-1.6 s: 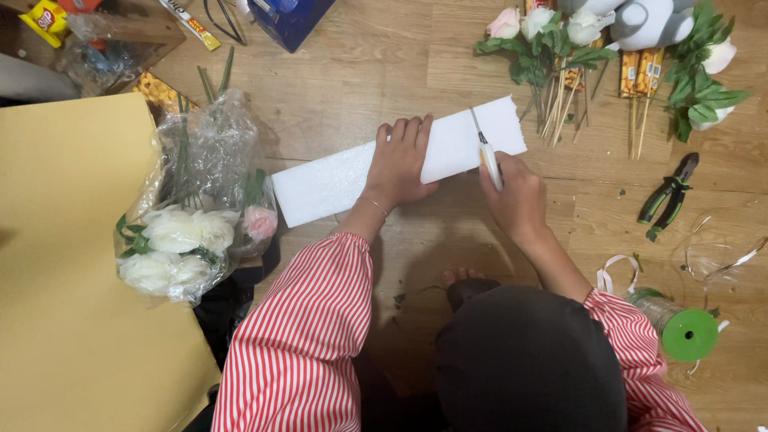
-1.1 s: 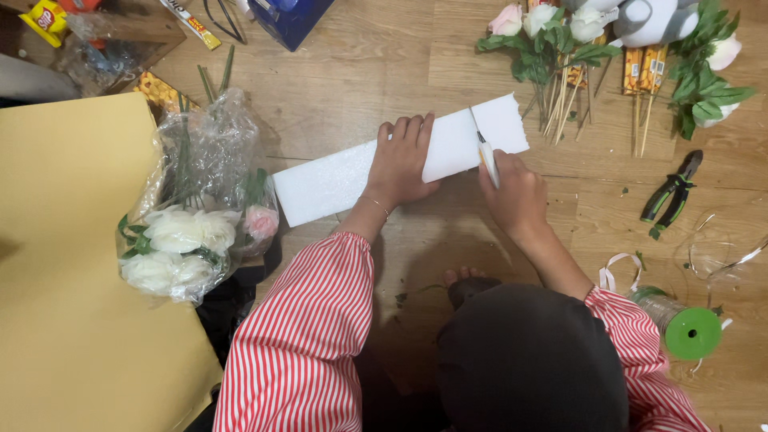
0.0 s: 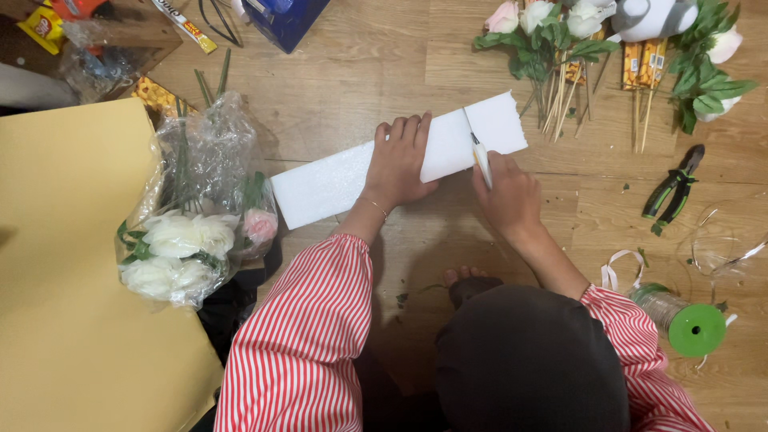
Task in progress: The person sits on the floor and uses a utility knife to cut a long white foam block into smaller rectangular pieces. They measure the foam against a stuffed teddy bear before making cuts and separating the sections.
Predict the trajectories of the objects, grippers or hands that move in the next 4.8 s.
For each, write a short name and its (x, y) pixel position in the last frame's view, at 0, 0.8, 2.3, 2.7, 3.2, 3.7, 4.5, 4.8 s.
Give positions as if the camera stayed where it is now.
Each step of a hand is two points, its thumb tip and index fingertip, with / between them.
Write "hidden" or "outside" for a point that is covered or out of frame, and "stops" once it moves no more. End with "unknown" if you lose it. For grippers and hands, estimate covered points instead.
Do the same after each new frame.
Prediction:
white utility knife: (481, 157) (482, 154) (486, 166) (504, 224) (529, 227) (541, 228) stops
gray teddy bear on a stick: outside outside outside outside outside outside (633, 108) (544, 113)
left hand: (435, 181)/(428, 115) (436, 182)/(428, 115) (436, 181)/(428, 116) (436, 180)/(427, 116) (436, 190)/(463, 130) stops
right hand: (476, 171)/(490, 160) (474, 171)/(487, 159) (479, 183)/(492, 175) (499, 239)/(510, 224) (528, 226)/(532, 207) (592, 83)/(582, 83) (530, 163)/(525, 170) (496, 185)/(502, 177)

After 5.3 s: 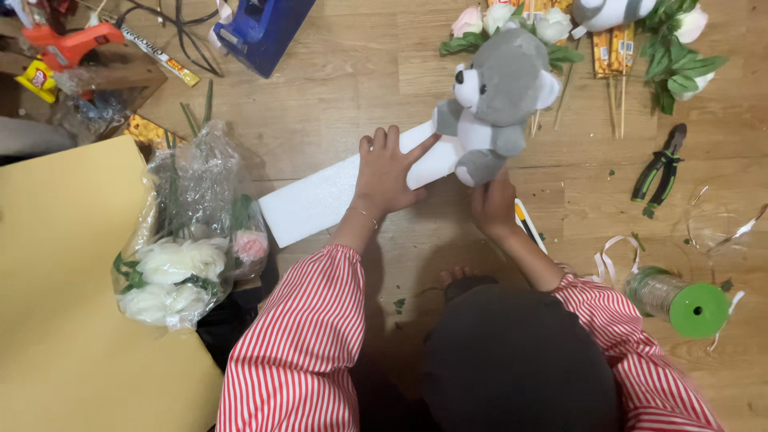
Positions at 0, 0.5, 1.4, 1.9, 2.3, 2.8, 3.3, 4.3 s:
gray teddy bear on a stick: (494, 108) (475, 115) (500, 116) (503, 112) (506, 112) stops
right hand: (481, 177)/(484, 167) (482, 184)/(481, 166) (478, 188)/(480, 179) (481, 186)/(476, 193) stops

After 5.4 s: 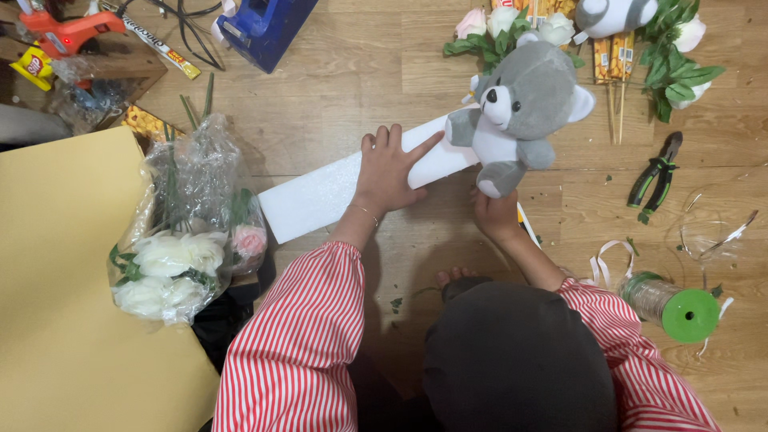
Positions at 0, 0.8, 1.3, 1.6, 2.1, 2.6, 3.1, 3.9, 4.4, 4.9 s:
white utility knife: (524, 218) (524, 218) (524, 218) (524, 218) (524, 218) (524, 218) (550, 194) (454, 151) stops
gray teddy bear on a stick: (514, 116) (514, 116) (531, 105) (649, 76) (678, 79) (672, 75) stops
left hand: (423, 192)/(441, 131) (423, 192)/(442, 132) (423, 193)/(441, 133) (422, 192)/(440, 133) (424, 192)/(441, 132) (422, 193)/(439, 133) (421, 192)/(438, 134) (420, 193)/(436, 132) (422, 189)/(411, 124) (417, 185)/(412, 126)
right hand: (484, 186)/(476, 197) (484, 186)/(476, 197) (484, 175)/(479, 187) (537, 150)/(544, 148) (574, 143)/(581, 143) (534, 198)/(539, 191) (543, 194)/(545, 183) (468, 169)/(472, 143) (466, 181)/(466, 146) (466, 168)/(463, 141)

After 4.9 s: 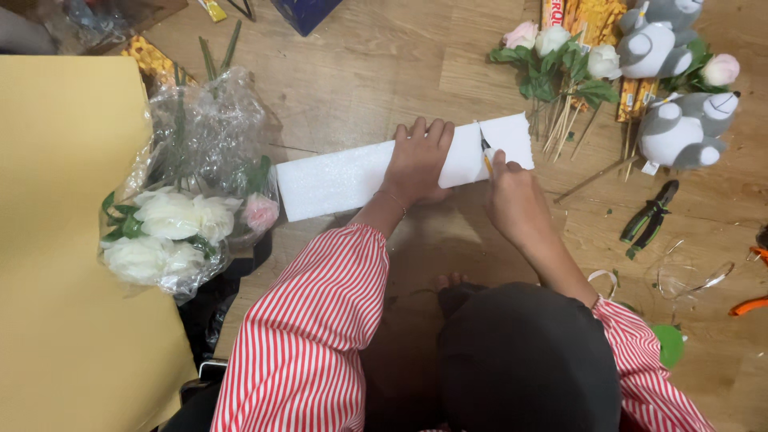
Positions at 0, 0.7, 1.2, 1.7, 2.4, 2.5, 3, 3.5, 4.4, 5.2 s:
long white foam block: (406, 167) (407, 166) (406, 167) (406, 166) (407, 166) (407, 166) (405, 167) (404, 164) (413, 156) (417, 154)
white utility knife: (490, 158) (494, 168) (499, 187) (497, 190) (489, 194) (488, 194) (486, 195) (493, 184) (494, 207) (518, 247)
left hand: (441, 186)/(450, 127) (449, 188)/(450, 127) (455, 190)/(449, 127) (449, 188)/(451, 127) (450, 187)/(451, 125) (450, 187)/(450, 126) (450, 184)/(449, 126) (471, 183)/(460, 118) (454, 185)/(446, 123) (452, 186)/(447, 121)
right hand: (499, 180)/(500, 152) (506, 191)/(503, 166) (512, 211)/(509, 188) (509, 214)/(505, 191) (496, 219)/(495, 195) (495, 224)/(495, 195) (493, 221)/(491, 193) (488, 207)/(488, 188) (480, 230)/(487, 210) (513, 267)/(514, 244)

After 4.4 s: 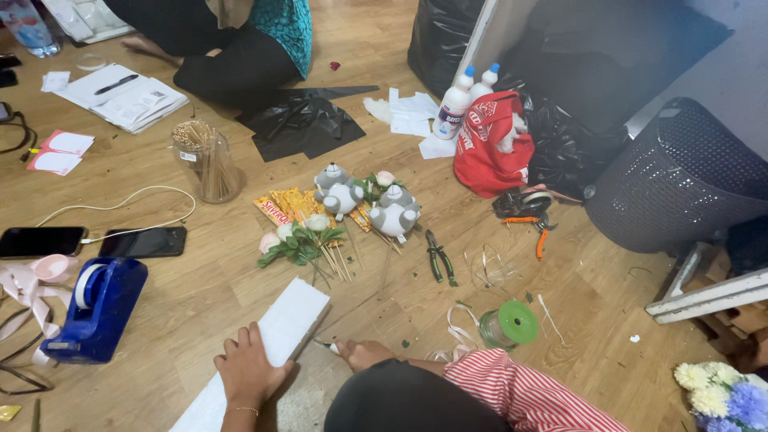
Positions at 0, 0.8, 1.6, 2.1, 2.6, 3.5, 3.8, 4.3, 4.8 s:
long white foam block: (246, 371) (251, 366) (235, 327) (158, 309) (201, 247) (273, 246) (284, 227) (248, 243) (228, 291)
white utility knife: (334, 348) (370, 358) (371, 352) (397, 344) (318, 208) (324, 239) (325, 248) (325, 282) (278, 352)
left hand: (295, 360)/(254, 329) (295, 362)/(255, 327) (295, 320)/(255, 269) (222, 302)/(227, 262) (241, 283)/(265, 259) (213, 306)/(217, 265) (254, 342)/(196, 278) (207, 364)/(148, 320) (208, 403)/(153, 370)
right hand: (347, 370)/(340, 352) (388, 372)/(376, 356) (395, 364)/(382, 348) (401, 362)/(400, 337) (291, 232)/(296, 224) (285, 236)/(313, 219) (304, 209)/(326, 216) (313, 240)/(329, 247) (286, 365)/(273, 348)

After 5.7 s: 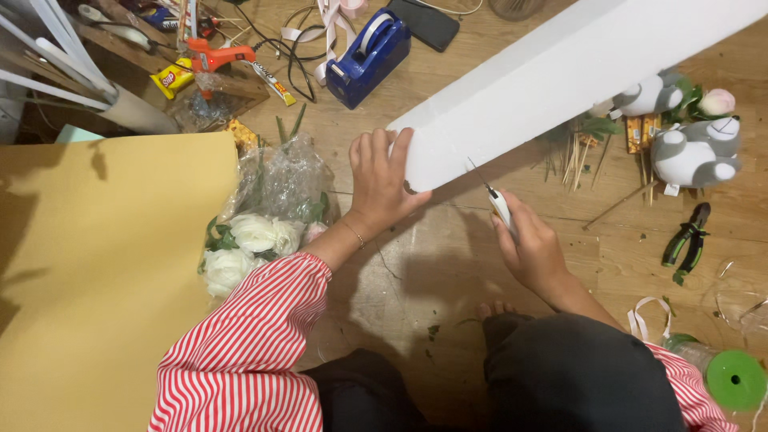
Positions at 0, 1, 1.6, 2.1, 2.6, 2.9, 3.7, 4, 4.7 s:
long white foam block: (570, 74) (548, 63) (550, 82) (490, 104) (453, 127) (454, 126) (551, 42) (594, 112) (612, 129)
white utility knife: (499, 205) (502, 203) (497, 201) (469, 200) (441, 210) (440, 211) (523, 204) (570, 203) (609, 212)
left hand: (431, 186)/(410, 130) (451, 191)/(418, 128) (449, 195)/(425, 135) (422, 205)/(389, 153) (403, 222)/(371, 177) (404, 220)/(370, 180) (401, 138)/(421, 106) (445, 170)/(478, 168) (473, 186)/(491, 186)
right hand: (493, 221)/(498, 196) (497, 221)/(499, 197) (495, 222)/(498, 197) (474, 216)/(473, 201) (449, 225)/(449, 214) (448, 223)/(448, 214) (509, 215)/(521, 195) (533, 200)/(556, 185) (572, 197)/(587, 202)

